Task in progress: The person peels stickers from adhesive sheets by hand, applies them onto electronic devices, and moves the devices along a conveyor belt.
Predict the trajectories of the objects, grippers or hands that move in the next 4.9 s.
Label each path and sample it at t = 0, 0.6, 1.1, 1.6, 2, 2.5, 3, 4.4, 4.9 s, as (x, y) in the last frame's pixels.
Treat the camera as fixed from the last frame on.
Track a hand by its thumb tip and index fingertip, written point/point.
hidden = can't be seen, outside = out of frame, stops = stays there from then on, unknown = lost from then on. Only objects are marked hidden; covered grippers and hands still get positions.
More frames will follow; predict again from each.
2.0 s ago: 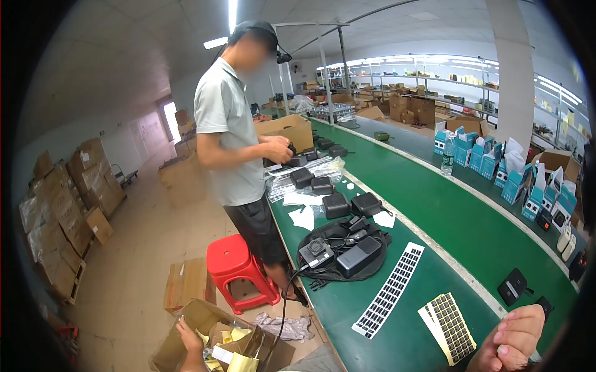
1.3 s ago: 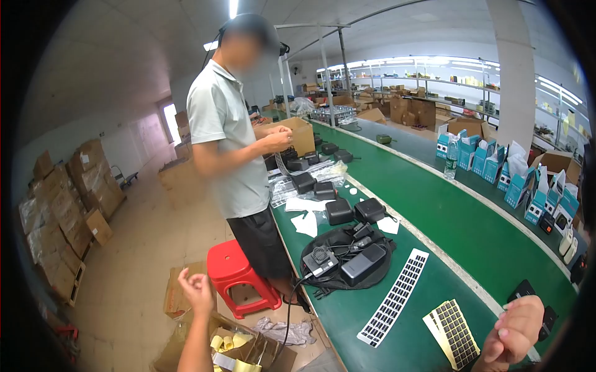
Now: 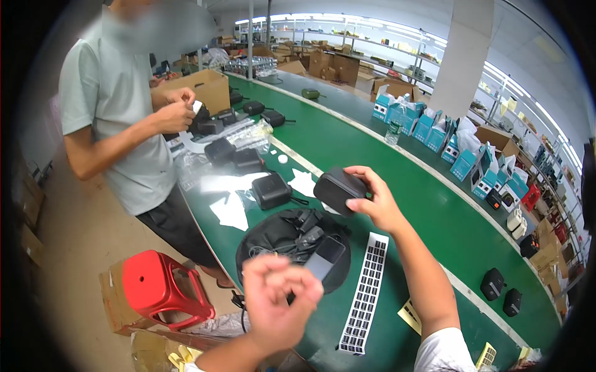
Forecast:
black portable speaker with strap: (340, 191) (417, 277) (423, 275) (421, 277) (433, 271) (363, 216) stops
black portable speaker with strap: (271, 191) (271, 191) (271, 191) (271, 191) (271, 191) (271, 191) (268, 187) (388, 281) (394, 284)
left hand: (316, 290)/(281, 260) (416, 283)/(386, 259) (424, 278)/(394, 261) (421, 284)/(393, 272) (351, 252)/(316, 240) (363, 277)/(359, 280) (337, 328)/(331, 325) (381, 298)/(370, 296) (393, 305)/(367, 287)
right hand: (347, 205)/(346, 172) (426, 296)/(422, 250) (432, 294)/(433, 250) (431, 299)/(434, 253) (448, 300)/(447, 242) (364, 232)/(375, 201) (262, 207)/(286, 178) (386, 325)/(395, 254) (392, 328)/(410, 252)

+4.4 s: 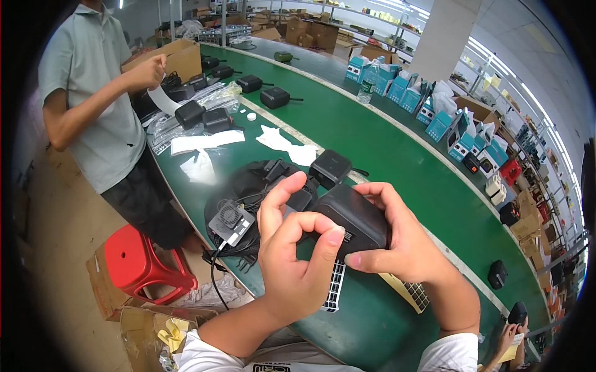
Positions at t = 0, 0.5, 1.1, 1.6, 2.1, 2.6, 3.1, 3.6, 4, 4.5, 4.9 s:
black portable speaker with strap: (350, 220) (355, 222) (383, 210) stops
long white sheet of black stickers: (333, 284) (333, 284) (346, 248) (341, 249) (345, 248) (346, 252) (347, 252) (350, 251) (352, 249) (357, 251) (357, 249)
left hand: (339, 233)/(328, 232) (353, 242)/(320, 218) (342, 220)/(341, 206) (346, 234)/(340, 217) (325, 304)/(331, 284) (329, 298)/(329, 294) (338, 305)/(342, 294) (336, 308)/(338, 297) (336, 310)/(336, 299) (340, 307)/(342, 303) (345, 309)/(351, 301)
right hand: (349, 267)/(355, 190) (356, 272)/(370, 186) (383, 230)/(395, 192) (330, 318)/(345, 296) (340, 315)/(352, 290) (346, 306)/(359, 286) (351, 306)/(366, 289) (346, 312)/(365, 298) (344, 312)/(358, 300) (349, 309)/(366, 290) (352, 309)/(361, 287)

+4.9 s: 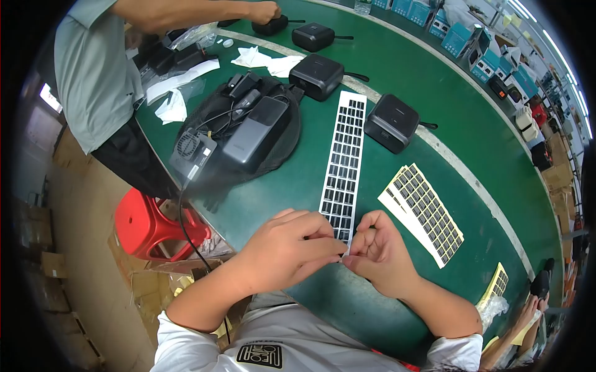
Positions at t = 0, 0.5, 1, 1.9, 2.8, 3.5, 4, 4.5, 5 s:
long white sheet of black stickers: (344, 169) (330, 198) (314, 201) (322, 184) (333, 200) (327, 211) (330, 216) stops
left hand: (331, 261)/(338, 250) (328, 150)/(320, 139) (317, 101)/(312, 90) (332, 124)/(355, 90) (327, 135)/(338, 116) (336, 144)/(360, 125) (376, 83)/(368, 81) (389, 115)/(385, 113) (393, 122)/(387, 113)
right hand: (345, 261)/(359, 228) (349, 242)/(367, 215) (319, 138)/(334, 116) (339, 123)/(336, 137) (335, 119)/(328, 131) (337, 141)/(350, 117) (388, 136)/(421, 95) (385, 147)/(418, 88) (385, 137)/(424, 88)

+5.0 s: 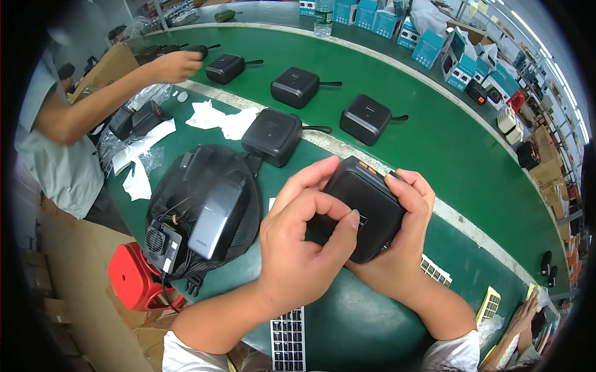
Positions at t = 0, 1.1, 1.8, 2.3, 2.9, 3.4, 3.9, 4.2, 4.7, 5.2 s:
black portable speaker with strap: (361, 209) (387, 231) (384, 239) (380, 258) (482, 211) (510, 200) (530, 206) stops
yellow sheet of black stickers: (428, 270) (428, 270) (428, 270) (428, 270) (428, 270) (428, 270) (415, 290) (415, 290) (414, 295) (411, 296)
left hand: (352, 222)/(344, 213) (377, 237)/(366, 229) (377, 235)/(366, 228) (380, 236)/(365, 233) (356, 266)/(333, 212) (345, 272)/(344, 253) (385, 248)/(390, 234) (381, 251)/(385, 243) (389, 255)/(392, 252) (381, 257)/(395, 249)
right hand: (347, 226)/(390, 177) (369, 238)/(421, 195) (371, 236)/(425, 196) (368, 239)/(425, 200) (443, 229)/(484, 176) (474, 197)/(495, 178) (387, 255)/(395, 236) (391, 249)/(398, 239) (396, 246)/(408, 230) (395, 244)/(398, 225)

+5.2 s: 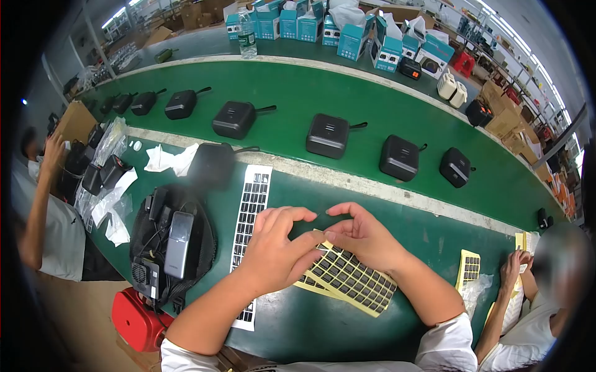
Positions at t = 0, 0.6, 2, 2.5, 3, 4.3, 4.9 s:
black portable speaker with strap: (399, 157) (399, 157) (389, 200) (412, 181) (458, 161) stops
black portable speaker with strap: (328, 136) (328, 136) (328, 136) (328, 136) (328, 136) (348, 198) (347, 201)
left hand: (314, 248)/(321, 238) (322, 263)/(320, 262) (363, 221)/(364, 212) (278, 141)/(219, 113) (303, 175)/(297, 169) (335, 212)/(331, 205) (338, 210)/(331, 199)
right hand: (330, 234)/(331, 217) (331, 243)/(331, 224) (394, 250)/(377, 163) (423, 221)/(405, 148) (432, 178)/(436, 123) (382, 221)/(357, 153) (381, 226)/(358, 156)

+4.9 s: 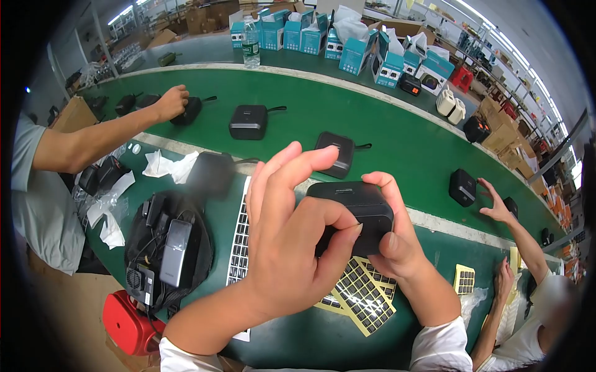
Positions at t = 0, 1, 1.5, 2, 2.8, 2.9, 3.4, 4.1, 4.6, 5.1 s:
black portable speaker with strap: (349, 218) (424, 192) stops
black portable speaker with strap: (333, 153) (333, 153) (333, 153) (333, 153) (333, 153) (333, 153) (333, 153) (422, 180) (393, 211) (392, 214)
yellow sheet of black stickers: (359, 295) (349, 290) (348, 294) (343, 293) (345, 292) (347, 297) (355, 306) (355, 301) stops
left hand: (340, 226)/(336, 216) (325, 261)/(319, 251) (326, 256)/(318, 247) (324, 260)/(321, 258) (312, 251)/(308, 238) (324, 269)/(324, 249) (320, 270)/(344, 251) (330, 251)/(325, 216) (351, 229)/(345, 172) (351, 234)/(350, 189)
right hand: (383, 243)/(360, 173) (337, 253)/(347, 231) (333, 258)/(341, 248) (334, 249)/(338, 230) (335, 244)/(335, 232) (331, 251)/(324, 235) (333, 266)/(323, 241) (410, 206)/(418, 162) (366, 258)/(372, 179) (370, 262)/(375, 182)

